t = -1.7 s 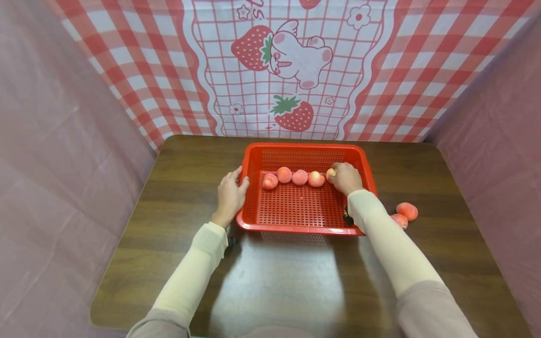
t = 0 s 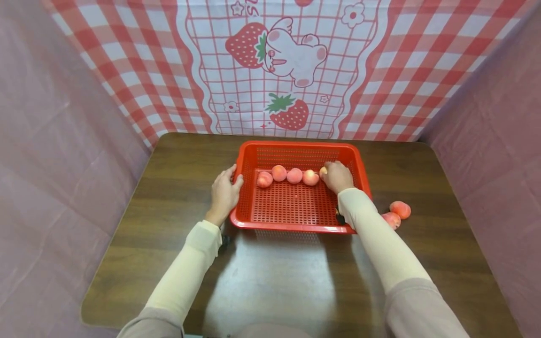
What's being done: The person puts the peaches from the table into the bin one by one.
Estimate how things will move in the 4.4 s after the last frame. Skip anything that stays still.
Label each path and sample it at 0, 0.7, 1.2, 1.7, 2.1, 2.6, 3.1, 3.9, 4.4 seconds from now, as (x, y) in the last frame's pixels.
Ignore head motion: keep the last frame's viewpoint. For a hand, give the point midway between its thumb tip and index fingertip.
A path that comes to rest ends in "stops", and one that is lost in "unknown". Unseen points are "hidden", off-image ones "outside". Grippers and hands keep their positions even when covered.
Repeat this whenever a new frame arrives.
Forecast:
right hand: (328, 169) (328, 168) (328, 168) (327, 169) (327, 170) (333, 165) (338, 158) (350, 155) (363, 159)

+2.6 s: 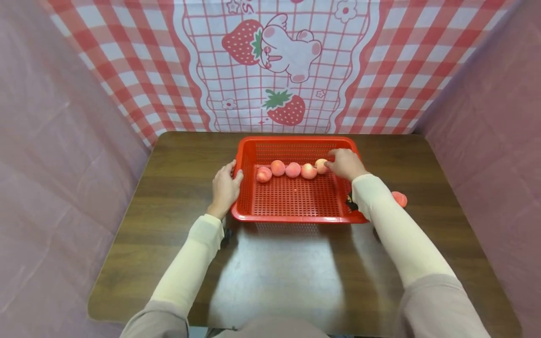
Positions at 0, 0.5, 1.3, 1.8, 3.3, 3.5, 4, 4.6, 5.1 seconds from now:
right hand: (331, 158) (336, 151) (347, 148) (360, 151) (393, 187) (395, 191) (395, 195) stops

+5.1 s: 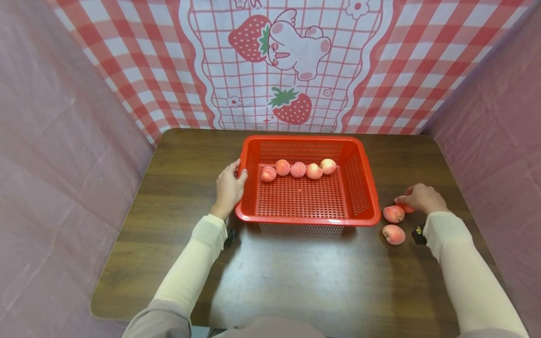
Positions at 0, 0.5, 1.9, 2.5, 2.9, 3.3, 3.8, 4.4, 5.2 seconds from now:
reddish-pink peach: (405, 204) (405, 202) (404, 200) (403, 198) (402, 193) (402, 186) (399, 177) (395, 174) (390, 170)
right hand: (404, 201) (403, 200) (402, 196) (400, 192) (401, 186) (402, 178) (397, 169) unknown

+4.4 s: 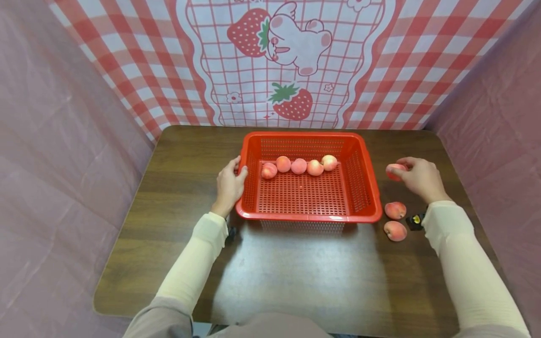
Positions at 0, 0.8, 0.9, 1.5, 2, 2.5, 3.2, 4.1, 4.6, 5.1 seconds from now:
reddish-pink peach: (397, 170) (392, 166) (391, 165) (385, 162) (380, 161) (379, 161) (373, 159) (359, 158) (351, 159) (341, 160)

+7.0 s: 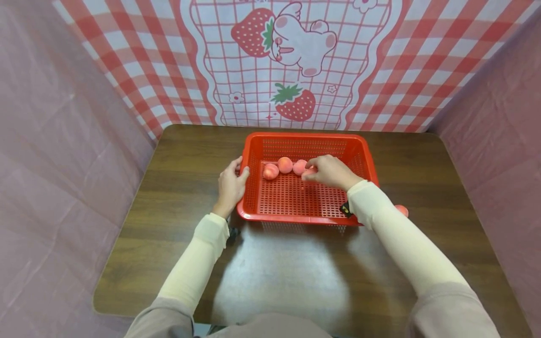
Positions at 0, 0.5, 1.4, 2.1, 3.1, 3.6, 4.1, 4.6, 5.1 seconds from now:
reddish-pink peach: (309, 175) (302, 180) (291, 188) stops
right hand: (309, 173) (301, 178) (291, 189) (291, 190) (291, 191) (287, 178) (297, 172) (304, 180) (308, 176)

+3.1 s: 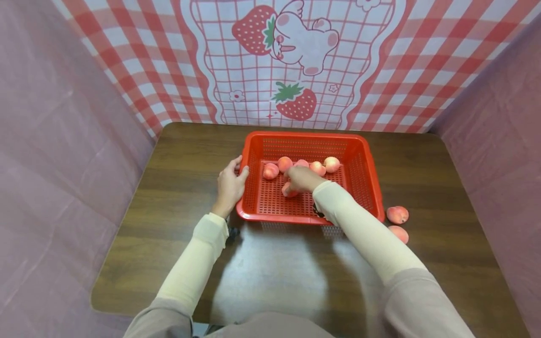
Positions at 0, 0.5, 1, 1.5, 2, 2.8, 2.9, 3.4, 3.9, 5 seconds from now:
right hand: (291, 190) (287, 178) (297, 172) (304, 180) (308, 176) (348, 151) (353, 152) (376, 154) (398, 164) unknown

